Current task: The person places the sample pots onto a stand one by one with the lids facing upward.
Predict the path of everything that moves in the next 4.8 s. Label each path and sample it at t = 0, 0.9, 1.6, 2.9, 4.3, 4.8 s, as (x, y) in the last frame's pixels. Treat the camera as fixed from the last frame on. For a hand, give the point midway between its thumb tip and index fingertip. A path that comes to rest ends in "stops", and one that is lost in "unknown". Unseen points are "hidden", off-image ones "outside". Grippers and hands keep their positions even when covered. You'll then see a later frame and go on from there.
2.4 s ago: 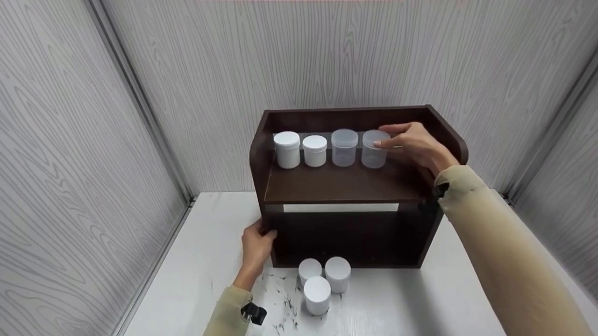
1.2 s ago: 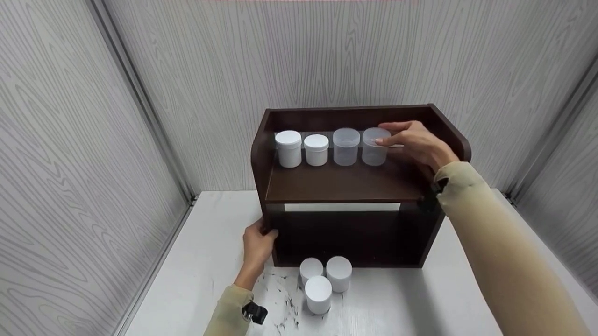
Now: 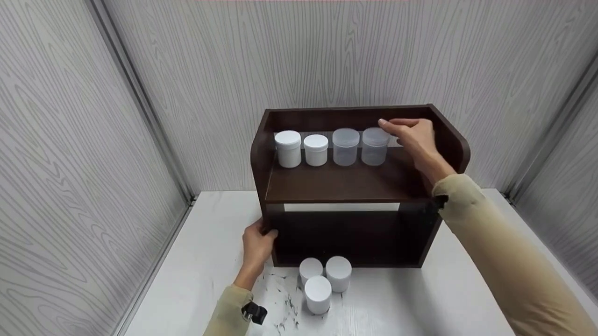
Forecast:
right hand: (379, 117) (384, 174) (390, 252) (355, 271) (337, 262) (338, 263)

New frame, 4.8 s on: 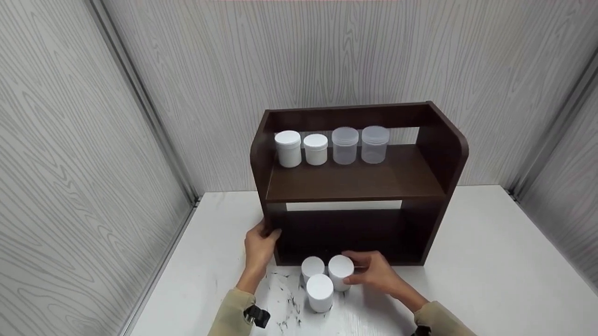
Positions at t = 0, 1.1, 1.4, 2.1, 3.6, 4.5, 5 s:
white sample pot: (341, 273) (343, 274) (343, 275) (345, 274) (353, 264) (351, 247) (344, 232)
right hand: (340, 262) (340, 263) (339, 263) (341, 262) (349, 252) (346, 234) (340, 219)

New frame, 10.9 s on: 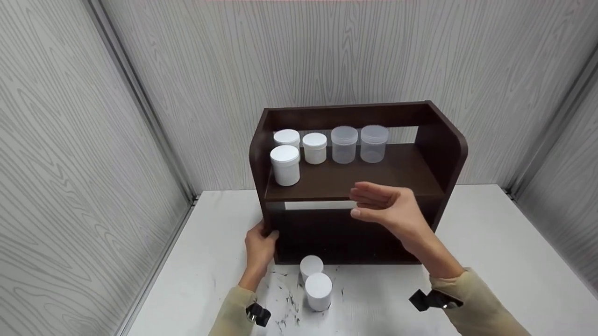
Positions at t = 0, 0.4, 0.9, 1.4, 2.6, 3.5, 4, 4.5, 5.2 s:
right hand: (350, 195) (380, 217) (394, 241) (377, 263) (326, 278) (318, 281) (317, 279) (322, 282) (325, 283)

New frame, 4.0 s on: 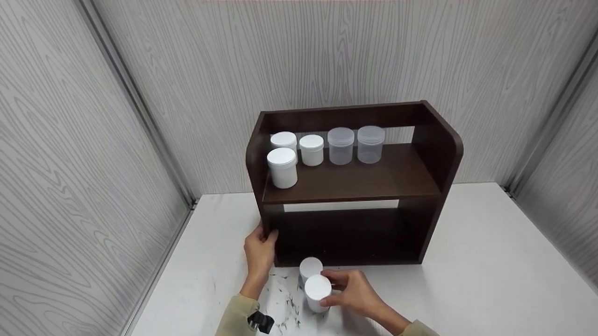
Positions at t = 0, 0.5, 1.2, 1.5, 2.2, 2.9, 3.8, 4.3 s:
white sample pot: (318, 293) (324, 295) (328, 295) (329, 295) (338, 293) (349, 285) (353, 262) (350, 244)
right hand: (317, 281) (322, 283) (325, 284) (325, 284) (335, 282) (346, 273) (350, 251) (348, 232)

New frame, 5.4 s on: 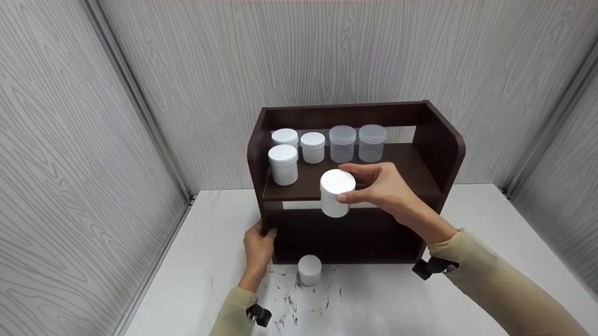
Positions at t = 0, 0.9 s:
white sample pot: (336, 193) (326, 165)
right hand: (334, 179) (322, 150)

